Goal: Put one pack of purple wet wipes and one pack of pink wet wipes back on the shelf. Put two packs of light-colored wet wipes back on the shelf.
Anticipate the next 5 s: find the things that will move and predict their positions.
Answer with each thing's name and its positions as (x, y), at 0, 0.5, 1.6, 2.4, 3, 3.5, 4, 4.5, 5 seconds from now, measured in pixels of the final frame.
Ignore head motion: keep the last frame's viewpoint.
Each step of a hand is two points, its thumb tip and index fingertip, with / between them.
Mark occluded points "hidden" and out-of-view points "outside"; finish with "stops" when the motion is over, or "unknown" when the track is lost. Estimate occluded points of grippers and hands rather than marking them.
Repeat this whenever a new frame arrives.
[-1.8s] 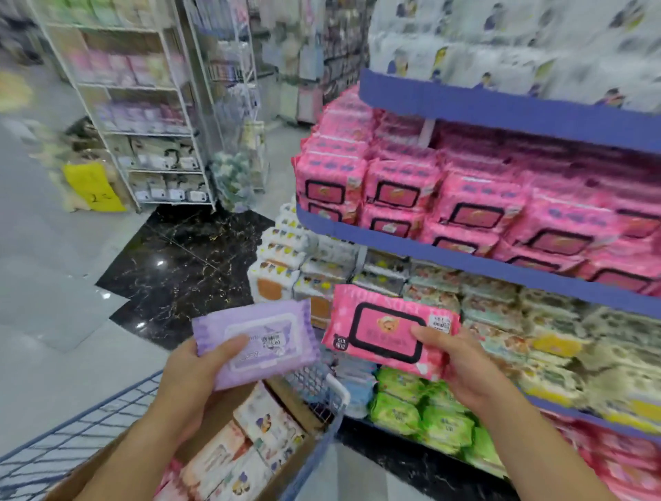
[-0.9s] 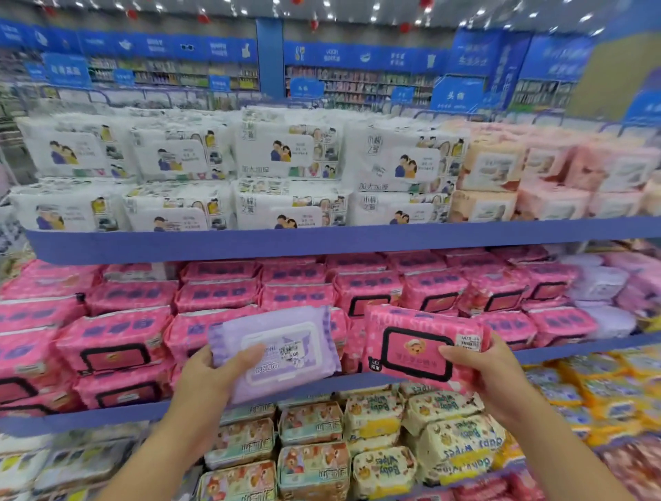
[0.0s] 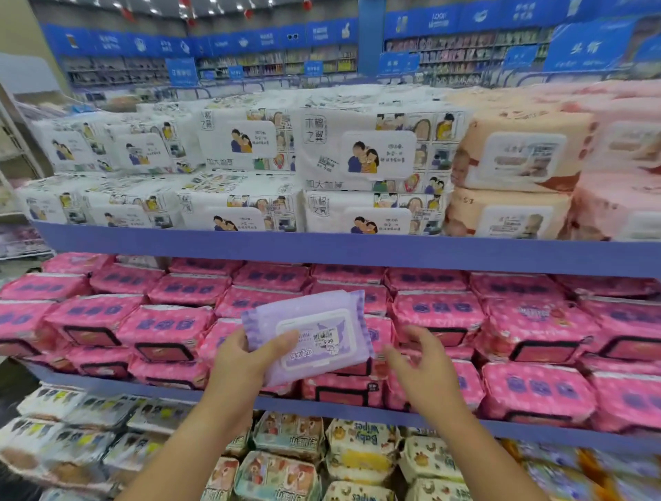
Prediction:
purple wet wipes pack: (308, 337) (484, 387) outside outside hidden hidden hidden hidden hidden
left hand: (297, 341)/(296, 323) (465, 389)/(457, 362) outside outside outside outside outside outside outside
right hand: (387, 342)/(398, 324) (539, 382)/(529, 361) outside outside outside outside outside outside outside

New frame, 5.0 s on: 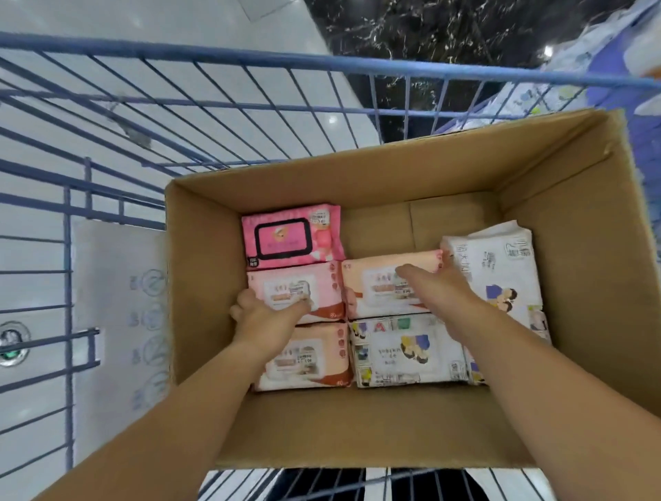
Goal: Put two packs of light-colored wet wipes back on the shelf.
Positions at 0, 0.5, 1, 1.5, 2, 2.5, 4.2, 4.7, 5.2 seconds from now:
pale pink wet wipes pack: (295, 293) (300, 298) (310, 308) (322, 301) (306, 297) hidden hidden hidden hidden
peach wet wipes pack: (393, 284) (393, 288) (407, 288) (415, 293) (494, 287) hidden hidden hidden hidden
left hand: (309, 302)/(259, 290) (304, 284)/(270, 294) (323, 312)/(275, 298) (322, 309)/(276, 301) (308, 321)/(294, 292) unknown
right hand: (398, 267)/(428, 259) (394, 279)/(440, 270) (404, 281)/(450, 274) (401, 289)/(452, 271) (522, 291)/(524, 262) unknown

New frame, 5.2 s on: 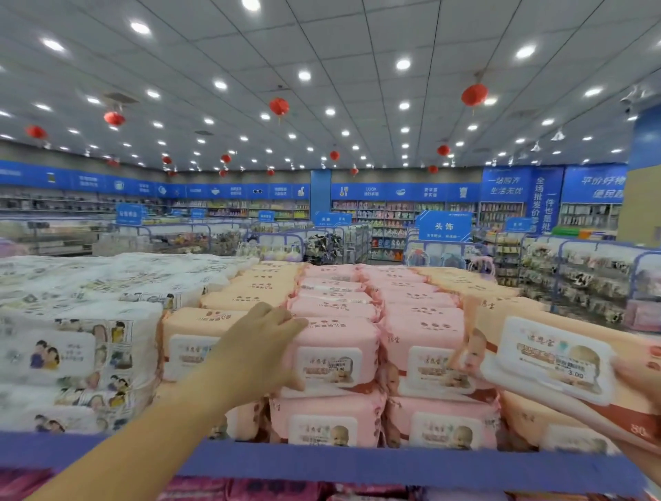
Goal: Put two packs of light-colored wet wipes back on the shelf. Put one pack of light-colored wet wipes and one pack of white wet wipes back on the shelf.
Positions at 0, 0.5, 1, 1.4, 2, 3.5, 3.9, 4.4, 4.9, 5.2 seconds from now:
pale pink wet wipes pack: (332, 347) (330, 352) (305, 351) (305, 351) (305, 351) (305, 351) hidden hidden hidden hidden
peach wet wipes pack: (568, 376) (556, 367) (630, 365) (643, 333) (535, 341) hidden hidden hidden hidden hidden

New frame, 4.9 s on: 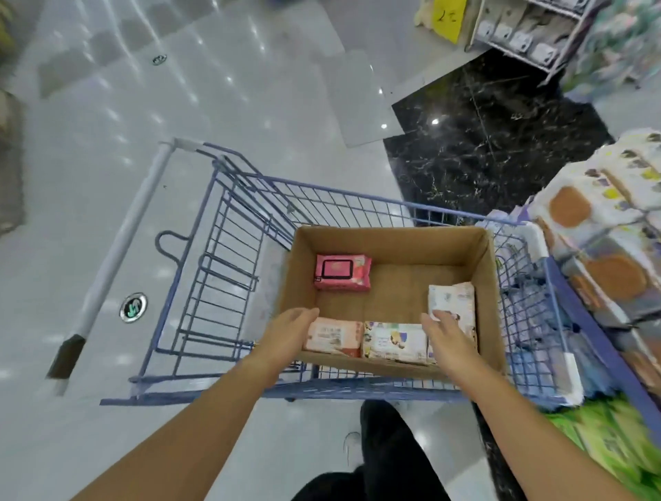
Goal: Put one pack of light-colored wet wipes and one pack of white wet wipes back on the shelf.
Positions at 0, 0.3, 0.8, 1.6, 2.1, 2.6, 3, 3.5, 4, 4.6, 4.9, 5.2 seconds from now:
peach wet wipes pack: (334, 337) (334, 337) (332, 333) (338, 342) (339, 331) (334, 296) (357, 193) hidden hidden hidden hidden hidden
small white wet wipes pack with family picture: (396, 342) (396, 342) (394, 345) (399, 353) (398, 342) (411, 282) (500, 230) hidden hidden hidden hidden hidden
left hand: (315, 311)/(318, 315) (321, 313)/(321, 323) (339, 337)/(313, 330) (338, 349)/(327, 345) (342, 336)/(317, 332) (335, 305)/(329, 294) (347, 216)/(348, 203) unknown
right hand: (422, 313)/(431, 308) (388, 310)/(404, 305) (379, 349)/(391, 336) (375, 350)/(389, 341) (376, 345)/(387, 327) (414, 273)/(438, 267) (550, 242)/(536, 234) unknown

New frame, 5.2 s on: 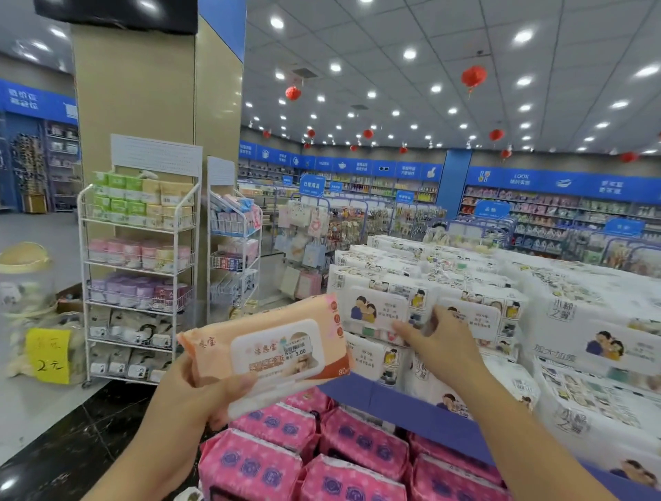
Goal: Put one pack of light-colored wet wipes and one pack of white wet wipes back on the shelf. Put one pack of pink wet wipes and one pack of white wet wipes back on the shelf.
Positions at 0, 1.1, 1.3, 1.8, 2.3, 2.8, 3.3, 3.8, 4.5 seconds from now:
peach wet wipes pack: (268, 354) outside outside hidden hidden hidden hidden hidden hidden
left hand: (255, 415)/(243, 347) outside outside unknown
right hand: (391, 321)/(422, 332) outside outside unknown

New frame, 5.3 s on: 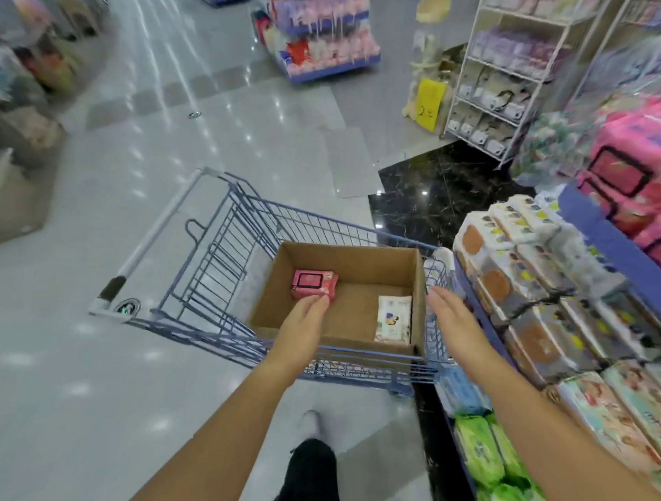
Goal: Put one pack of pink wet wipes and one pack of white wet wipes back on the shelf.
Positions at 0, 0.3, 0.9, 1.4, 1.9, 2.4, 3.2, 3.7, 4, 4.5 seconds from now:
bright pink wet wipes pack with black-rimmed lid: (314, 283) (314, 283) (314, 283) (316, 283) (318, 289) (319, 286) (309, 219) (387, 88) (597, 11) outside
large white wet wipes pack with family picture: (393, 319) (393, 319) (389, 317) (366, 309) (362, 319) (357, 320) (379, 255) (556, 152) outside hidden
left hand: (322, 296)/(326, 293) (293, 276)/(295, 280) (306, 286)/(296, 287) (311, 290)/(296, 285) (318, 287)/(313, 293) (321, 285)/(318, 290) (304, 208)/(311, 215) (367, 69)/(391, 75) outside unknown
right hand: (427, 290)/(427, 284) (382, 282)/(385, 291) (368, 319)/(404, 318) (355, 319)/(374, 294) (358, 317)/(370, 326) (353, 320)/(364, 322) (376, 247)/(397, 251) (529, 162)/(580, 154) outside unknown

